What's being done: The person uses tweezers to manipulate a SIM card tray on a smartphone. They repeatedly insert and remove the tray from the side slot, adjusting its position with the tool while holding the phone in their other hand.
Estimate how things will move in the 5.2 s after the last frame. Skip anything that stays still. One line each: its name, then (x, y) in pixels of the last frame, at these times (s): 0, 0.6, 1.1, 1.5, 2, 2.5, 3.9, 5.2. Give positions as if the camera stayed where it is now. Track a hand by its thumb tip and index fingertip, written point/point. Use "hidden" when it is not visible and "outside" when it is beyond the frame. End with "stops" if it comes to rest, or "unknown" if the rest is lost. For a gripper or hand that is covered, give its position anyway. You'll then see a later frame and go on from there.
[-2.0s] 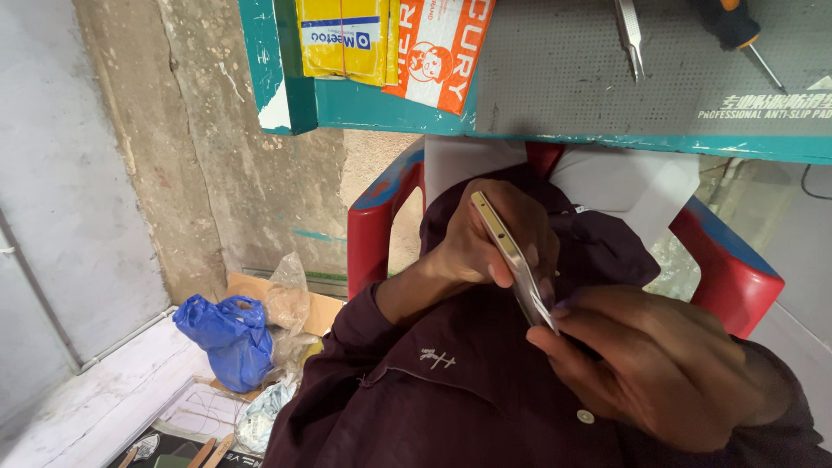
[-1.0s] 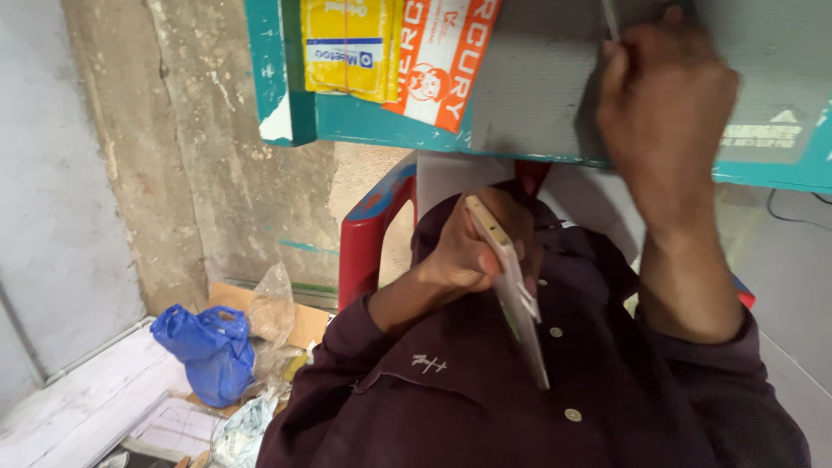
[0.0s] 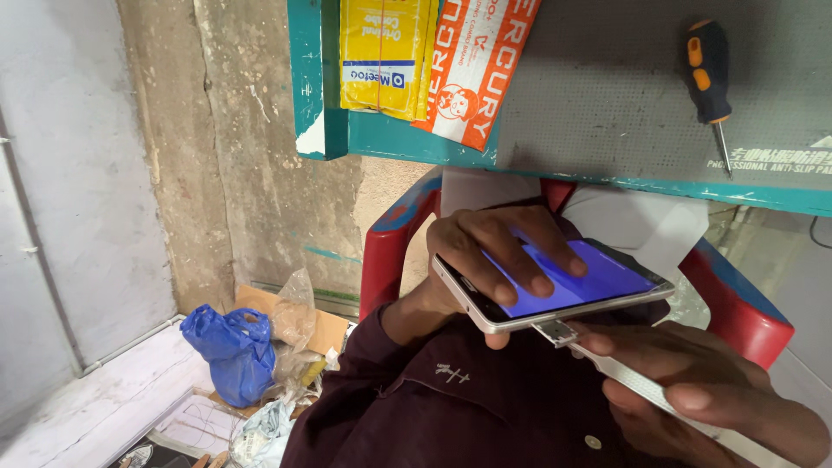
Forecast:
silver smartphone: (556, 282) (559, 278) (559, 279) (570, 275) (576, 281) (569, 271) (567, 274) (528, 284)
metal tweezers: (676, 403) (675, 402) (666, 402) (667, 392) (667, 412) (690, 405) (698, 401) (678, 82)
SIM card tray: (555, 331) (549, 327) (542, 321) (549, 315) (548, 323) (550, 323) (545, 317) (572, 277)
left hand: (490, 348)/(507, 303) (480, 341)/(500, 295) (473, 340)/(498, 289) (482, 333)/(507, 284) (482, 338)/(511, 291) (494, 342)/(512, 298) (480, 331)/(511, 288) (516, 265)/(520, 243)
right hand: (635, 350)/(599, 311) (628, 359)/(578, 327) (630, 362)/(579, 334) (630, 353)/(586, 321) (597, 398)/(605, 336) (569, 394)/(643, 344) (548, 254)/(546, 272) (570, 298)/(588, 284)

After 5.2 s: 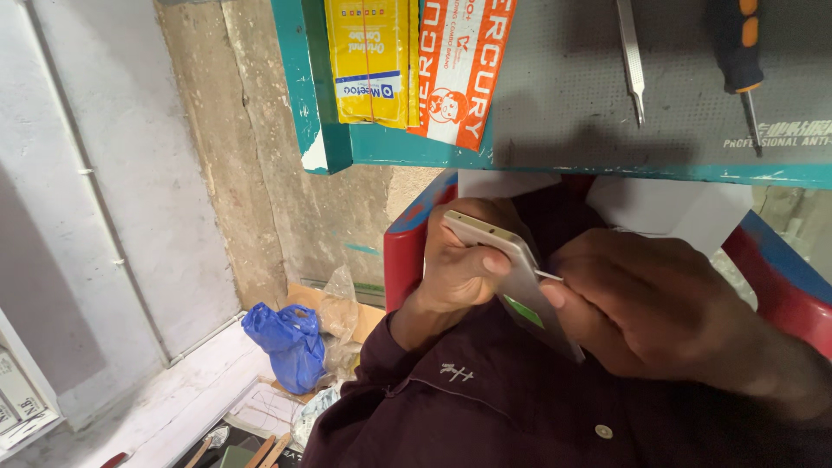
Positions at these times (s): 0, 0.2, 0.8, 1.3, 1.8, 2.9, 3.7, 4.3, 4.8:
silver smartphone: (515, 282) (524, 292) (519, 301) (526, 304) (527, 309) (505, 343) (509, 338) (513, 319) (522, 308)
SIM card tray: (549, 276) (564, 277) (563, 282) (573, 286) (570, 300) (551, 395) (554, 379) (562, 365) (550, 324)
left hand: (499, 264)/(509, 240) (516, 262)/(527, 248) (513, 270)/(528, 260) (525, 276)/(535, 260) (521, 282)/(532, 268) (505, 383)/(517, 340) (497, 364)/(518, 331) (515, 349)/(528, 317) (508, 292)/(517, 268)
right hand: (548, 297)/(566, 282) (559, 290)/(571, 284) (560, 291)/(565, 291) (567, 297)/(576, 297) (565, 311)/(574, 306) (535, 405)/(565, 383) (538, 380)/(576, 368) (552, 387)/(570, 379) (559, 341)/(575, 319)

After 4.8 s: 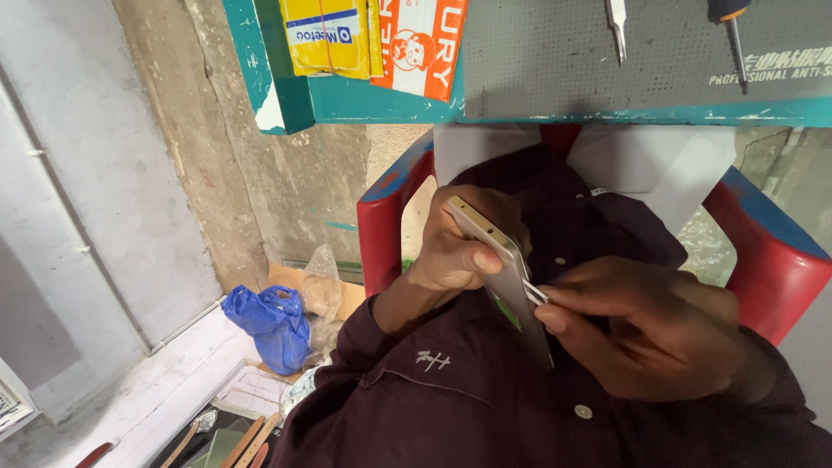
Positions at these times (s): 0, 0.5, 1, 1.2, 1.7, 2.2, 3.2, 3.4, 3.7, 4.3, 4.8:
silver smartphone: (507, 278) (507, 279) (511, 277) (511, 277) (514, 274) (518, 273) (527, 273) (526, 274) (525, 268) (519, 276) (512, 275)
SIM card tray: (536, 294) (527, 301) (531, 298) (532, 297) (536, 289) (545, 289) (569, 290) (569, 286) (588, 279) (583, 271) (578, 266)
left hand: (491, 262)/(502, 237) (485, 263)/(502, 239) (491, 261)/(504, 242) (493, 259)/(504, 240) (494, 254)/(508, 236) (506, 247)/(519, 232) (521, 248)/(542, 229) (530, 250)/(545, 230) (549, 255)/(548, 243) (540, 251)/(548, 233) (534, 247)/(532, 232)
right hand: (546, 312)/(562, 288) (526, 323)/(548, 285) (529, 316)/(548, 284) (532, 318)/(548, 283) (538, 313)/(541, 263) (547, 293)/(544, 264) (557, 288)/(570, 268) (552, 290)/(583, 259) (559, 292)/(584, 260) (584, 265)/(588, 278) (564, 275)/(573, 265)

